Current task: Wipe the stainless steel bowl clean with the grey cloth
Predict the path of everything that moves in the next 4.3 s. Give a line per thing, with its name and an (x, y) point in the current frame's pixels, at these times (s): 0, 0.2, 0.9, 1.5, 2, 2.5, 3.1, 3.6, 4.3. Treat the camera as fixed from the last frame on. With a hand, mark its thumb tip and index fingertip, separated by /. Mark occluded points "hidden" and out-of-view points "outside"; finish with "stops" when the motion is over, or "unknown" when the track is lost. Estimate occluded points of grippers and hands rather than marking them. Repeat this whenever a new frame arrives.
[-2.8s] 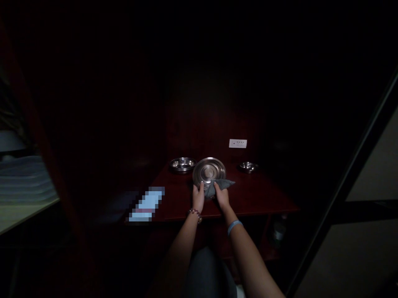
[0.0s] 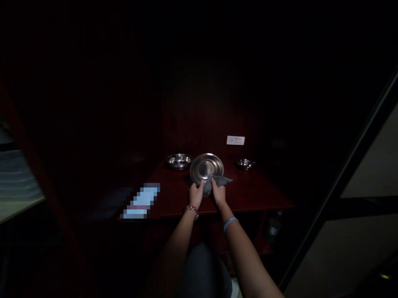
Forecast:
left hand: (204, 182)/(204, 183) (204, 182)/(203, 183) (196, 177)/(198, 178) (204, 181)/(201, 179) (196, 178)/(197, 176) (204, 182)/(200, 176) (195, 178)/(192, 173) (202, 182)/(199, 177) (195, 177)/(197, 175)

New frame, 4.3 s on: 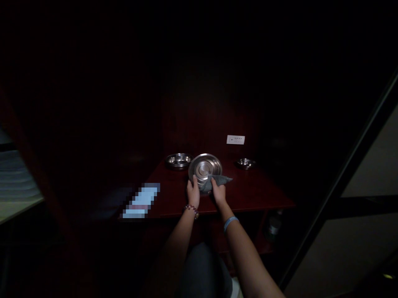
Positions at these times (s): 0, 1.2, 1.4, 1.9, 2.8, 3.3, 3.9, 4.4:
left hand: (195, 176)/(197, 175) (198, 178)/(197, 176) (203, 179)/(198, 175) (204, 180)/(201, 175) (194, 177)/(197, 174) (200, 177)/(194, 173) (194, 176)/(194, 172) (193, 176)/(195, 173)

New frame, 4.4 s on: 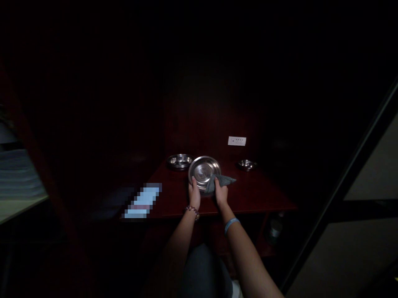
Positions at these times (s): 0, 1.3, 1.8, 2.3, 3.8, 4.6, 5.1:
left hand: (194, 177)/(196, 174) (200, 181)/(194, 175) (206, 182)/(200, 176) (200, 181)/(197, 176) (201, 181)/(200, 176) (196, 178)/(199, 178) (196, 178)/(199, 176)

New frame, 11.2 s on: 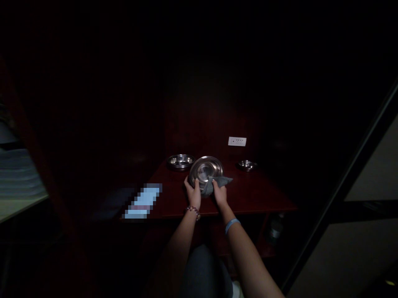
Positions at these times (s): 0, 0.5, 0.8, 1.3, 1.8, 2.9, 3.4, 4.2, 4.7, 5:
left hand: (197, 180)/(190, 175) (206, 182)/(195, 175) (205, 184)/(195, 176) (202, 182)/(194, 174) (202, 181)/(197, 174) (201, 181)/(196, 176) (206, 183)/(199, 175) (206, 183)/(198, 175) (203, 182)/(198, 175) (202, 181)/(198, 175)

